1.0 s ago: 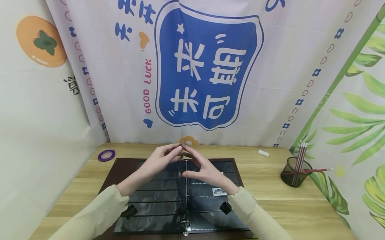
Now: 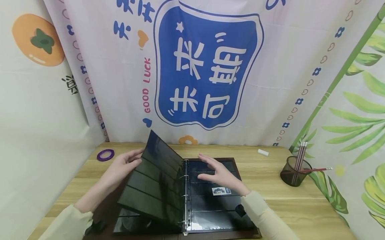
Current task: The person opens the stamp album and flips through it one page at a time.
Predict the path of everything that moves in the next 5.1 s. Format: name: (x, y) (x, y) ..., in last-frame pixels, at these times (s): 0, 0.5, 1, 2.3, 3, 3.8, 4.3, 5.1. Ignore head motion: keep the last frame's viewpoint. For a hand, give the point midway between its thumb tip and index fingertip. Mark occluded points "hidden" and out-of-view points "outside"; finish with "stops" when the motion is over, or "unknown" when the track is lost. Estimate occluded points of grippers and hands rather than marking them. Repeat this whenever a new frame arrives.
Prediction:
black album page with two stamps: (155, 184) (151, 191) (152, 196) stops
left hand: (139, 154) (124, 173) (126, 184) (136, 189) stops
right hand: (193, 165) (214, 166) (219, 170) (222, 171) (222, 171) (222, 171) (221, 172) (228, 169)

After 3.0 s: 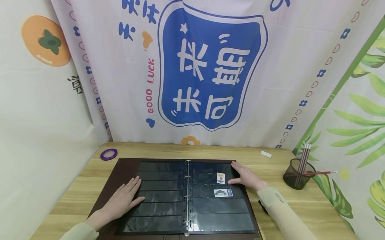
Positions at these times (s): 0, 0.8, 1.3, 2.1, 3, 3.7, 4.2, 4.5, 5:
black album page with white and blue stamps: (220, 197) (220, 197) (219, 197) (220, 195) (218, 188) (212, 181) (205, 179) stops
right hand: (224, 172) (224, 172) (223, 173) (230, 171) (230, 159) (219, 147) (209, 143) (209, 143) (207, 157)

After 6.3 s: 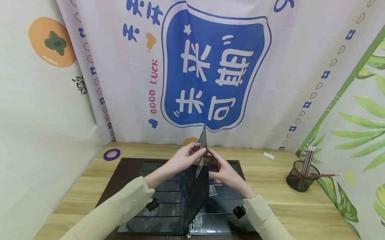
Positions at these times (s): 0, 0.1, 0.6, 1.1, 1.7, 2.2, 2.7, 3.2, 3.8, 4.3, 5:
black album page with white and blue stamps: (197, 181) (196, 182) (191, 181) (161, 184) (156, 193) (156, 196) stops
left hand: (198, 148) (198, 147) (190, 146) (151, 151) (129, 173) (132, 183) (140, 188) (141, 189) unknown
right hand: (200, 159) (199, 159) (196, 159) (215, 163) (224, 170) (226, 174) unknown

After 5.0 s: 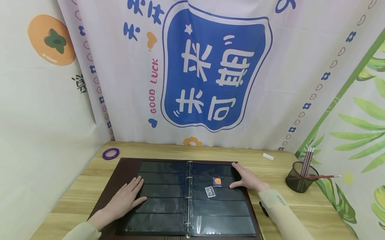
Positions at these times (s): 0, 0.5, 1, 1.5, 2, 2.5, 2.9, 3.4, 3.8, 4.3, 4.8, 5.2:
black album page with orange-purple and grey stamps: (220, 197) (220, 197) (220, 197) (220, 196) (221, 194) (220, 187) (214, 181) (207, 179) (200, 179) (198, 179) (195, 181) (192, 181)
right hand: (225, 173) (224, 175) (223, 176) (231, 171) (236, 179) (229, 163) (219, 153) (209, 148) (206, 153) (199, 159) (196, 159) (191, 160)

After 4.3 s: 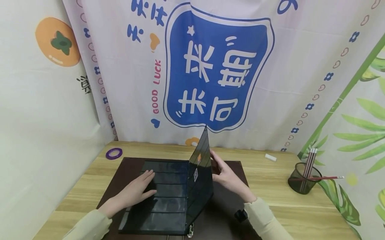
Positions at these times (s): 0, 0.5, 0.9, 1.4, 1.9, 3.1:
black album page with orange-purple and grey stamps: (200, 179) (197, 180) (194, 180) (182, 181) (161, 186) (159, 196)
left hand: (151, 182) (191, 153) (197, 146) (182, 144) (149, 153) (132, 183)
right hand: (201, 159) (198, 159) (193, 160) (195, 166) (215, 178) (222, 188)

